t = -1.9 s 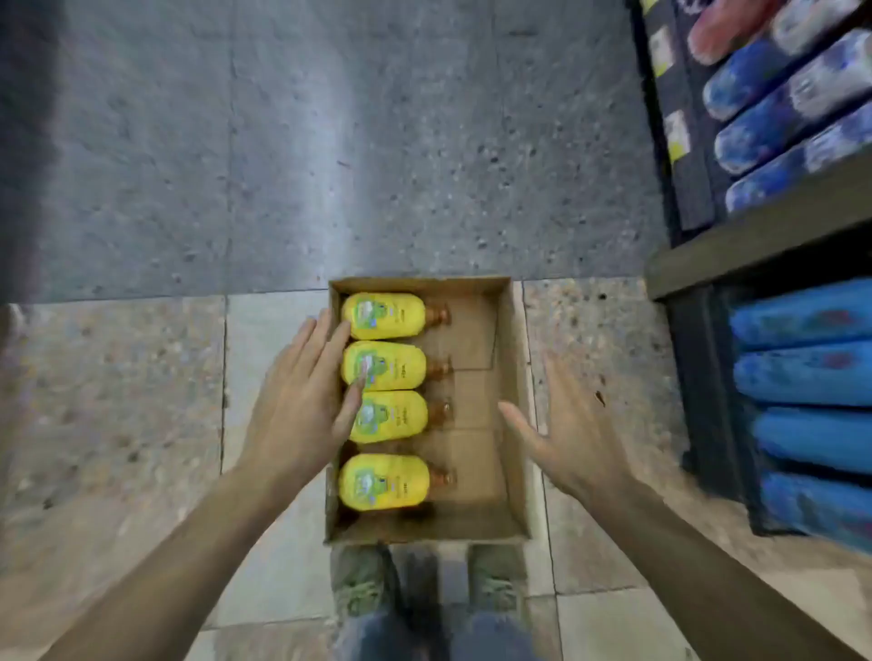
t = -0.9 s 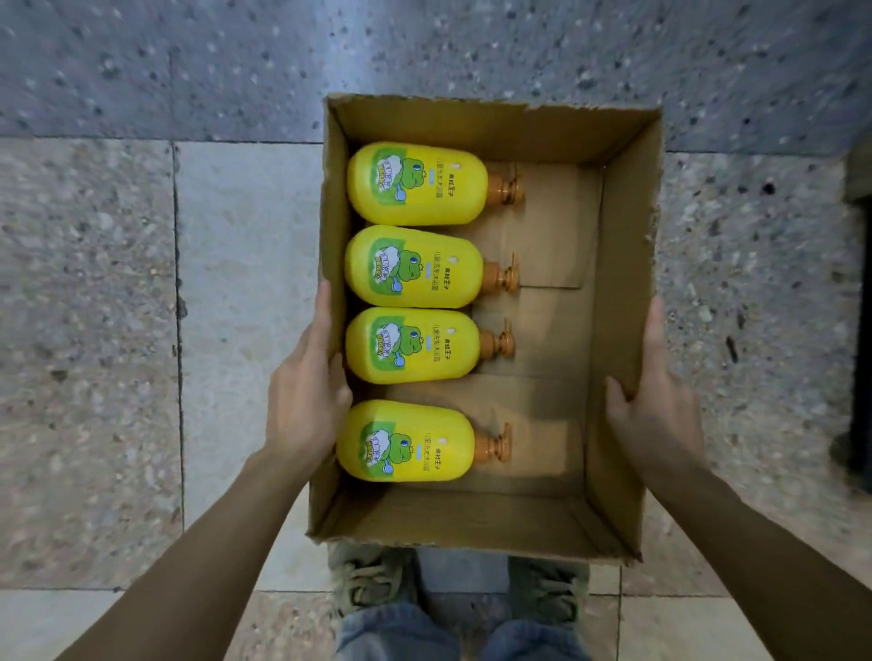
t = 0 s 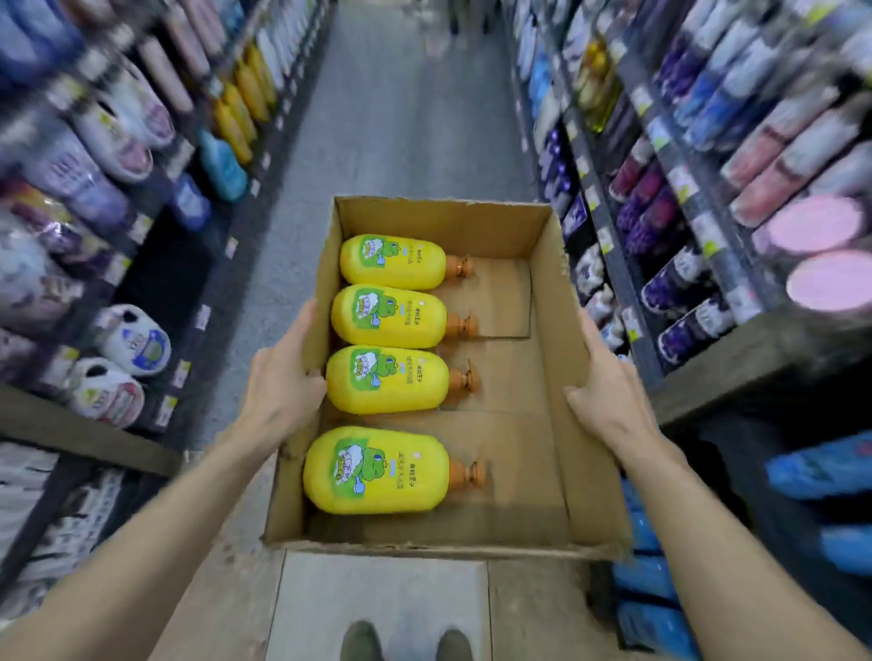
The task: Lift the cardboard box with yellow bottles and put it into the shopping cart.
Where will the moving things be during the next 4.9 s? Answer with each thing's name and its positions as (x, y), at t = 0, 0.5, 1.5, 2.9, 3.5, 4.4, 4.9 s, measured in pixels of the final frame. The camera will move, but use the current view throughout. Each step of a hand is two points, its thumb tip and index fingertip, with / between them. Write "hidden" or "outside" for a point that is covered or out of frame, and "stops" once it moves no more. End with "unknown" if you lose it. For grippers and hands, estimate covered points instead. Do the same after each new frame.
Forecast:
open cardboard box: (450, 379) (481, 205) outside outside outside outside outside
yellow bottle with brown pump: (396, 262) (400, 55) outside outside outside outside outside
yellow bottle with brown pump: (394, 318) (396, 119) outside outside outside outside outside
yellow bottle with brown pump: (392, 379) (398, 203) outside outside outside outside outside
yellow bottle with brown pump: (383, 470) (386, 293) outside outside outside outside outside
left hand: (312, 376)/(310, 293) (291, 184)/(293, 65) outside outside outside outside outside
right hand: (570, 391)/(583, 300) (653, 207)/(642, 69) outside outside outside outside outside

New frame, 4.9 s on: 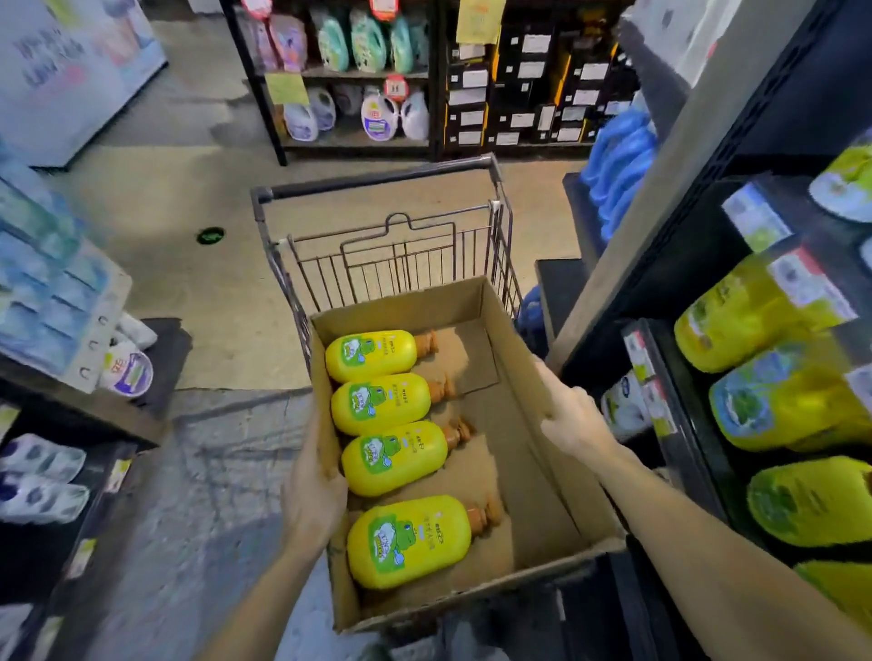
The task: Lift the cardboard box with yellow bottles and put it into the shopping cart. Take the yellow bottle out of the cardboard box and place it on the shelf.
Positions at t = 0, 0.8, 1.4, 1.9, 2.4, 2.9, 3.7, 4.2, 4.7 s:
open cardboard box: (443, 450) (449, 456) (445, 470) (453, 473) (453, 473) (453, 473) (453, 473) (453, 473) hidden
yellow bottle with brown pump: (375, 354) (402, 385) (401, 404) (406, 397) (405, 407) (399, 418) (452, 396) (556, 395) (729, 322)
yellow bottle with brown pump: (384, 402) (408, 421) (408, 439) (414, 434) (403, 438) (410, 441) (486, 429) (632, 451) outside
yellow bottle with brown pump: (398, 457) (416, 477) (417, 496) (419, 509) (419, 509) (419, 509) (419, 509) hidden hidden
yellow bottle with brown pump: (413, 540) (431, 523) (436, 537) (436, 546) (436, 546) (436, 546) (436, 546) hidden hidden
left hand: (343, 460)/(328, 393) (390, 454)/(374, 419) (396, 496)/(377, 453) (397, 401)/(399, 401) (399, 419)/(400, 387) (410, 433)/(401, 405) (492, 383)/(472, 374) (618, 400)/(592, 366) (835, 342)/(853, 254)
right hand: (544, 413)/(532, 344) (509, 443)/(507, 395) (499, 454)/(499, 412) (436, 430)/(438, 441) (410, 429)/(418, 457) (404, 427)/(420, 446) (471, 417)/(511, 421) (614, 426)/(687, 426) (826, 394)/outside

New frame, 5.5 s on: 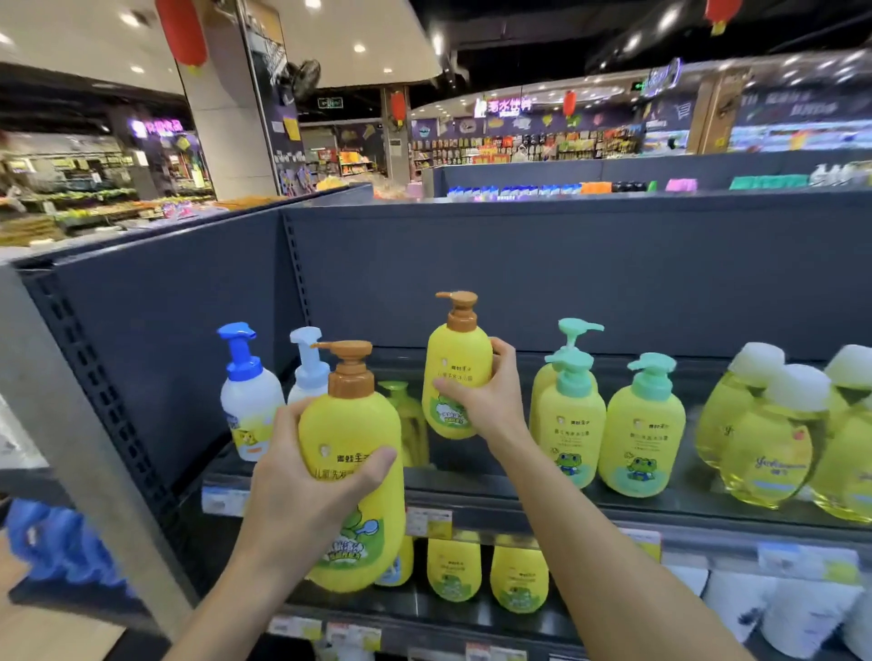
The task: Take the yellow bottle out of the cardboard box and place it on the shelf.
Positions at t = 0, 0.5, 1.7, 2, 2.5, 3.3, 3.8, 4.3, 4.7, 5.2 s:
yellow bottle with brown pump: (350, 480) (344, 467) (388, 386) (400, 390) (402, 385) (404, 378) (402, 371) stops
left hand: (401, 458)/(344, 408) (377, 455)/(339, 397) (425, 374)/(375, 331) (432, 375)/(384, 347) (425, 372)/(394, 347) (419, 366)/(362, 327) outside outside outside outside
right hand: (433, 383)/(480, 341) (442, 389)/(481, 351) (444, 532)/(487, 493) (465, 526)/(493, 486) (466, 531)/(491, 487) (465, 529)/(490, 481) outside outside outside outside

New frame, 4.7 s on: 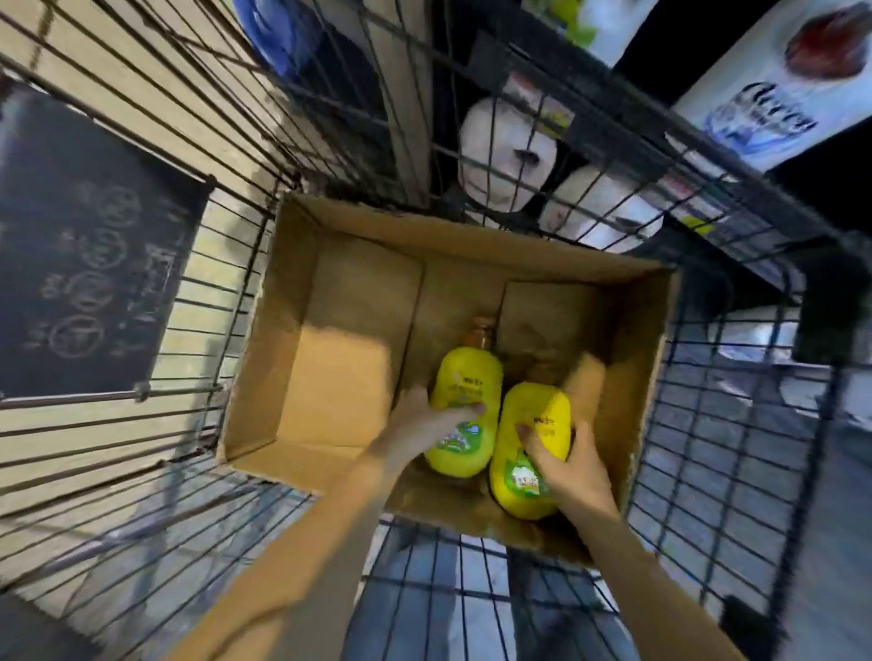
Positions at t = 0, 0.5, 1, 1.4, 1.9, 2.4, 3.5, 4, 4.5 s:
yellow bottle with brown pump: (465, 406) (451, 430) hidden hidden hidden hidden hidden hidden hidden
yellow bottle with brown pump: (531, 444) (528, 420) hidden hidden hidden hidden hidden hidden hidden
left hand: (491, 411)/(456, 400) (490, 444)/(428, 391) unknown
right hand: (514, 430)/(549, 421) (497, 431)/(551, 388) unknown

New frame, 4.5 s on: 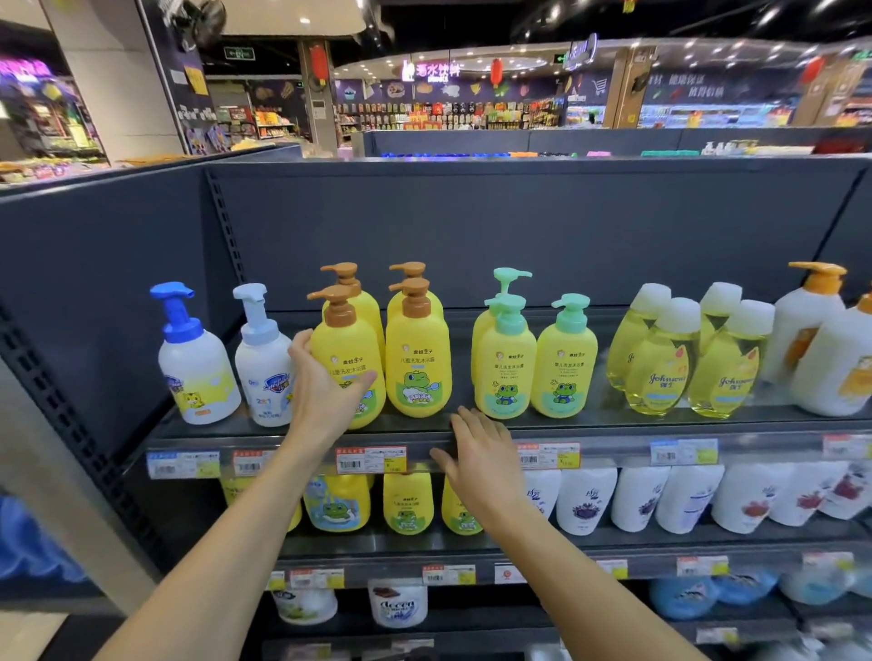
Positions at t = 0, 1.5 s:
left hand: (373, 374)/(315, 331) (362, 446)/(330, 386)

